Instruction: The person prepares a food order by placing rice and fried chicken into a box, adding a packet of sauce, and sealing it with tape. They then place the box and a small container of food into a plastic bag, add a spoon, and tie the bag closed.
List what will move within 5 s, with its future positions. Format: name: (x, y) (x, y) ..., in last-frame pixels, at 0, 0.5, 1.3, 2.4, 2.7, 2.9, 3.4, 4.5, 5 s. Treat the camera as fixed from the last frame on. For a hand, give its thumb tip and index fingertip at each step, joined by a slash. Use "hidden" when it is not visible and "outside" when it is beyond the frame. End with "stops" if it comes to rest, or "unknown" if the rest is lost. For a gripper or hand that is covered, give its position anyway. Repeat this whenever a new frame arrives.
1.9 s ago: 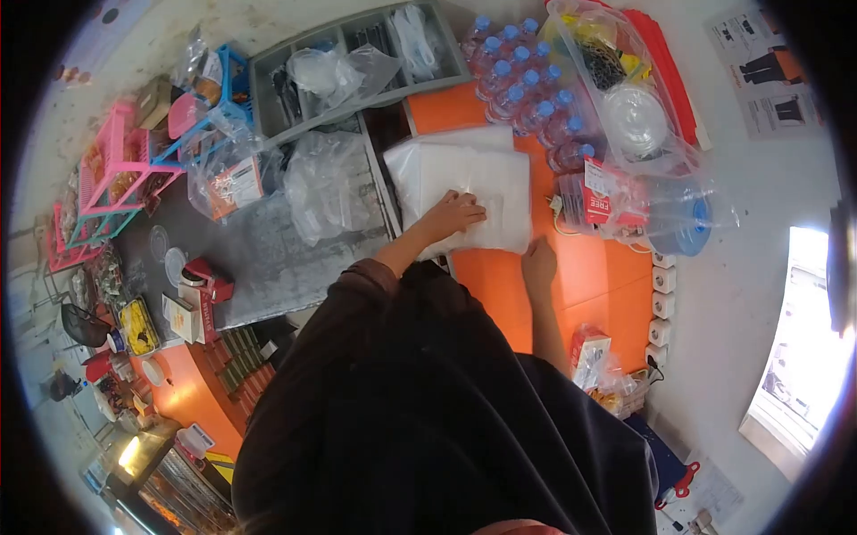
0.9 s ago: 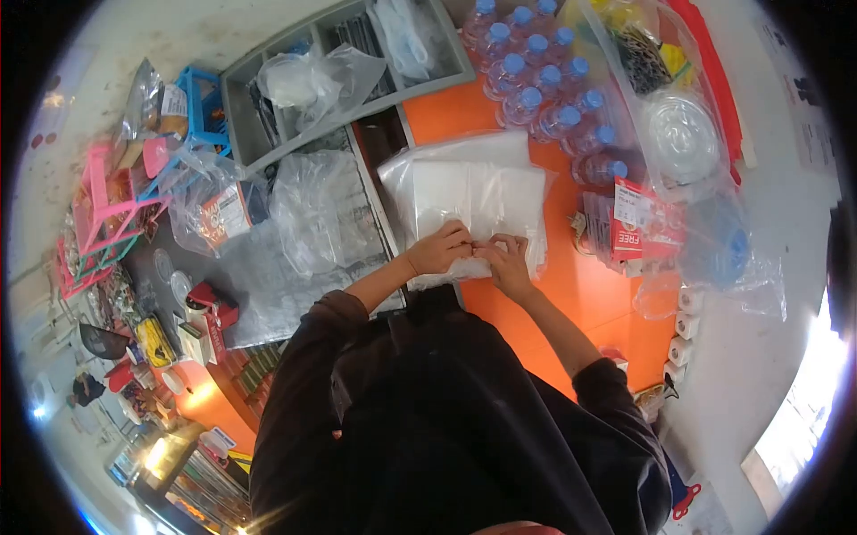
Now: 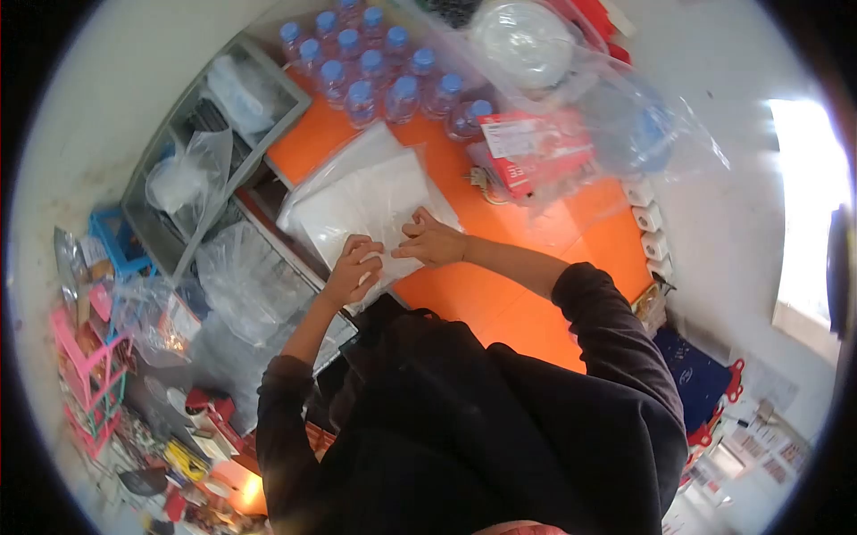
clear plastic carrier bag: hidden hidden hidden (287, 404) (307, 378) (305, 361) (310, 399) (281, 369) (240, 384)
left hand: (383, 271)/(379, 266) (397, 277)/(386, 250) (406, 269)/(403, 249) (227, 493)/(206, 462) (234, 441)/(226, 393) (231, 410)/(235, 394) (277, 376)/(274, 366) (246, 405)/(236, 406) (213, 403)/(200, 402)
right hand: (418, 257)/(398, 257) (412, 242)/(404, 233) (398, 220)/(389, 210) (429, 294)/(424, 270) (394, 308)/(386, 282) (420, 256)/(414, 237) (299, 392)/(314, 381) (312, 323)/(296, 313) (326, 347)/(269, 337)

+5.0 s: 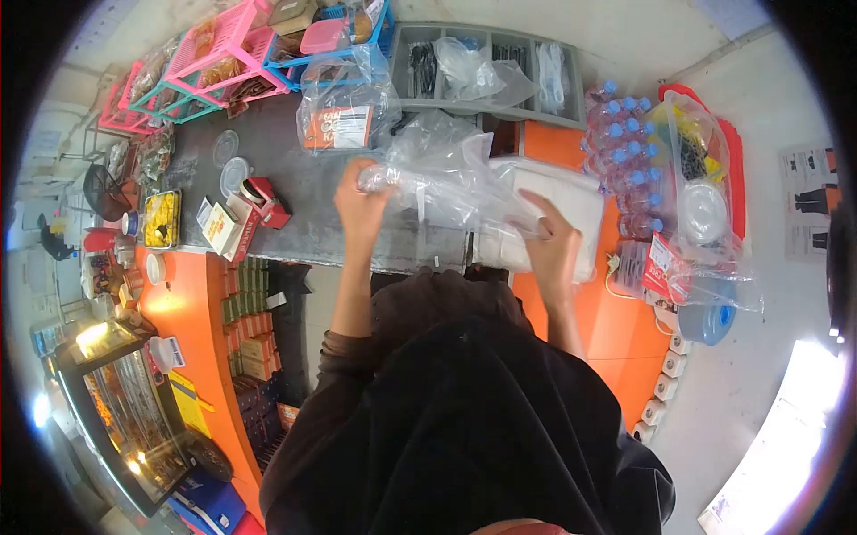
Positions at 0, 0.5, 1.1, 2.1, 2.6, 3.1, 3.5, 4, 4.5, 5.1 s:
clear plastic carrier bag: (453, 194) (426, 204) (360, 269) (312, 249) (316, 244) (311, 234) (326, 255) (321, 214) (311, 208) (315, 223)
stack of two food boxes: (228, 229) (228, 229) (228, 229) (228, 229) (226, 231) (208, 225) (223, 221) (327, 245) (316, 232) (317, 226)
left hand: (370, 183)/(372, 169) (376, 186)/(387, 167) (306, 273)/(309, 254) (299, 250)/(300, 223) (294, 261)/(297, 229) (294, 254)/(295, 222) (299, 250)/(293, 220) (298, 250)/(301, 217) (284, 242)/(286, 212) (266, 245)/(273, 208)
right hand: (554, 236)/(541, 194) (493, 187)/(485, 148) (415, 253)/(409, 232) (283, 242)/(272, 210) (248, 215)/(212, 205) (227, 212)/(196, 200) (227, 235)/(221, 198) (333, 268)/(333, 231) (329, 240)/(332, 197) (363, 227)/(370, 217)

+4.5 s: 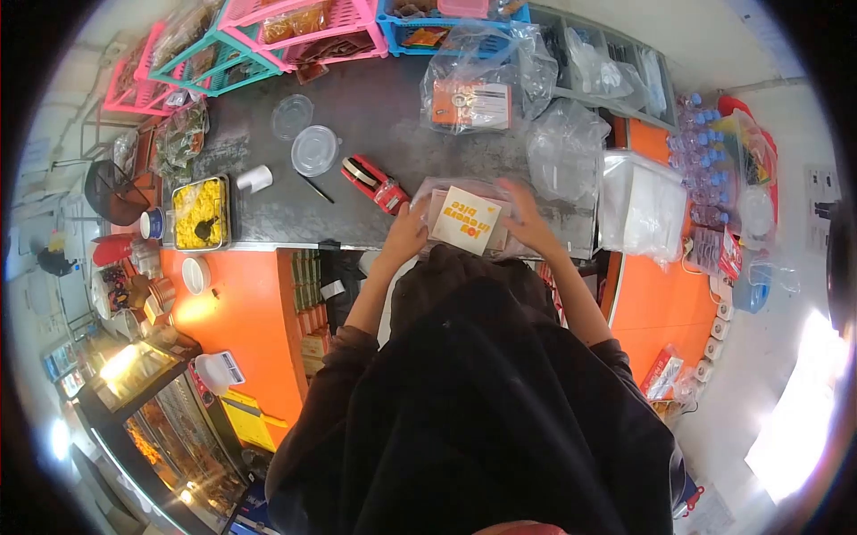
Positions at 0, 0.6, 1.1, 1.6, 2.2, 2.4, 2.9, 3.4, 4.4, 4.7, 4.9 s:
clear plastic carrier bag: (466, 194) (484, 212) (491, 199) (450, 213) (463, 218) (476, 217) (478, 218) (482, 194) (504, 187) (519, 190) (502, 187)
stack of two food boxes: (467, 221) (476, 215) (476, 213) (476, 213) (476, 213) (476, 213) (476, 213) (476, 213) (486, 206) (479, 178) (479, 178)
small clear plastic wrapper: (620, 83) (620, 83) (617, 87) (484, 152) hidden hidden hidden hidden hidden hidden hidden
left hand: (423, 232)/(425, 197) (420, 238)/(430, 194) (432, 233)/(436, 189) (406, 235)/(413, 191) (396, 234)/(417, 194) (435, 238)/(445, 173) (434, 234)/(426, 176) (479, 229)/(477, 193) (503, 212)/(512, 196) (499, 201)/(497, 188) (496, 189)/(495, 183)
right hand: (494, 231)/(498, 183) (534, 218)/(535, 206) (635, 98)/(644, 107) (508, 185)/(503, 180) (496, 224)/(504, 211) (540, 251)/(550, 237) (515, 239)/(532, 197) (505, 181)/(501, 180) (508, 180)/(509, 163) (553, 218)/(544, 221) (568, 72)/(562, 78)

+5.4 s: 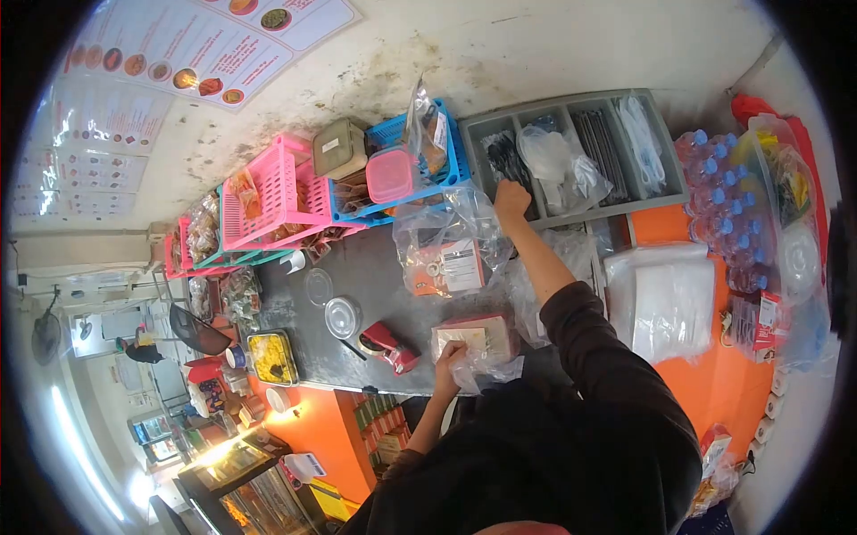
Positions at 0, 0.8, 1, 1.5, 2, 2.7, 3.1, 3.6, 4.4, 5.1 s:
clear plastic carrier bag: (479, 353) (466, 349) (453, 348) (464, 342) (456, 353) (459, 361) (455, 362) (456, 361) (462, 346) (457, 354)
stack of two food boxes: (473, 341) (473, 341) (473, 341) (473, 341) (473, 341) (473, 341) (473, 341) (456, 335) (458, 340) (456, 346)
wrapped black plastic spoon: (509, 178) (514, 296) (477, 359) (470, 363) (474, 357) (478, 350) (478, 352) hidden hidden hidden
left hand: (469, 356)/(469, 350) (460, 359)/(457, 351) (451, 350)/(451, 350) (451, 353)/(445, 343) (453, 368)/(447, 354) (452, 367)/(448, 368) (445, 368)/(448, 369) (457, 367)/(449, 357) (466, 351)/(455, 339) (304, 343)/(302, 339)
right hand: (504, 188)/(504, 193) (509, 305)/(508, 299) (474, 359)/(473, 356) (464, 366)/(463, 356) (474, 357)/(474, 345) (467, 353)/(478, 345) (465, 356)/(477, 347) (463, 351)/(459, 331) (475, 335)/(465, 320) (386, 373)/(390, 370)

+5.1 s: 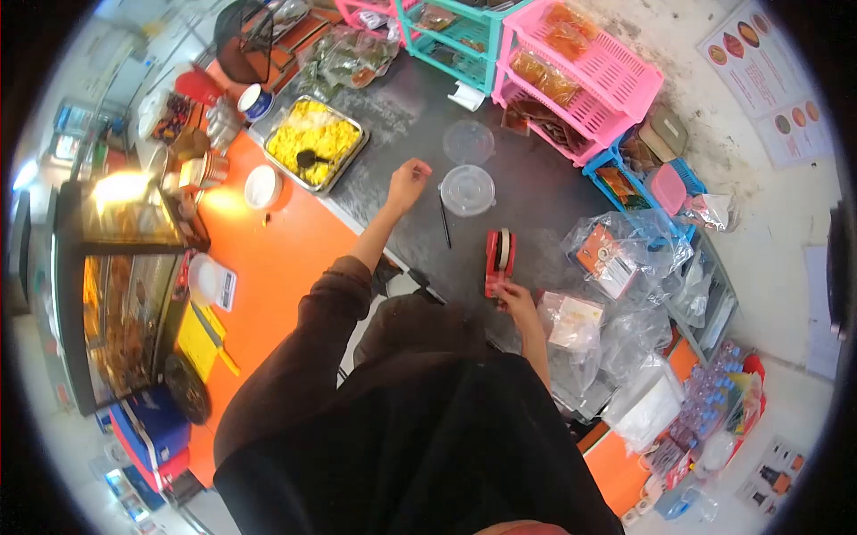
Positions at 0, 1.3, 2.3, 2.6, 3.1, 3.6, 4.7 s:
white paper receipt: (466, 95) (465, 214) (446, 230) (454, 231) (552, 269) (577, 313) (567, 312)
red tape dispenser: (499, 262) (500, 244) (501, 265) stops
left hand: (423, 175)/(427, 169) (466, 196)/(455, 152) (443, 252)/(463, 216) (451, 264)/(469, 206) (570, 299)/(593, 265) (605, 301)/(611, 294) (598, 301)/(594, 297)
right hand: (493, 289)/(492, 287) (475, 242)/(526, 230) (486, 284)/(482, 281) (477, 298)/(477, 296) (550, 332)/(537, 335) (573, 357)/(559, 364) (571, 348)/(565, 348)

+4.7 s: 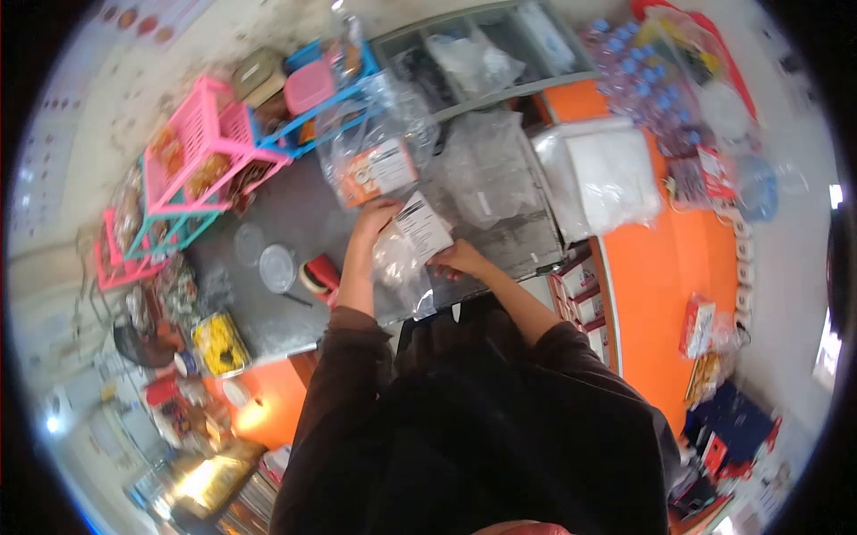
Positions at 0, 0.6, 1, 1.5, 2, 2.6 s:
clear plastic carrier bag: (404, 258) (407, 265) (604, 300) (708, 334) hidden hidden
stack of two food boxes: (402, 251) (400, 258) (595, 292) (704, 332) hidden hidden
white paper receipt: (423, 227) (429, 237) (633, 317) hidden hidden hidden
crumpled clear plastic bag: (485, 166) (485, 166) (485, 166) (493, 216) (382, 476) outside
left hand: (400, 205)/(401, 205) (366, 249)/(369, 249) (530, 236)/(530, 199) (493, 261)/(506, 248) (412, 516)/(391, 512) outside
right hand: (430, 261)/(432, 263) (399, 269)/(389, 257) (606, 317)/(617, 302) (697, 336)/(712, 346) (390, 514)/(388, 506) outside

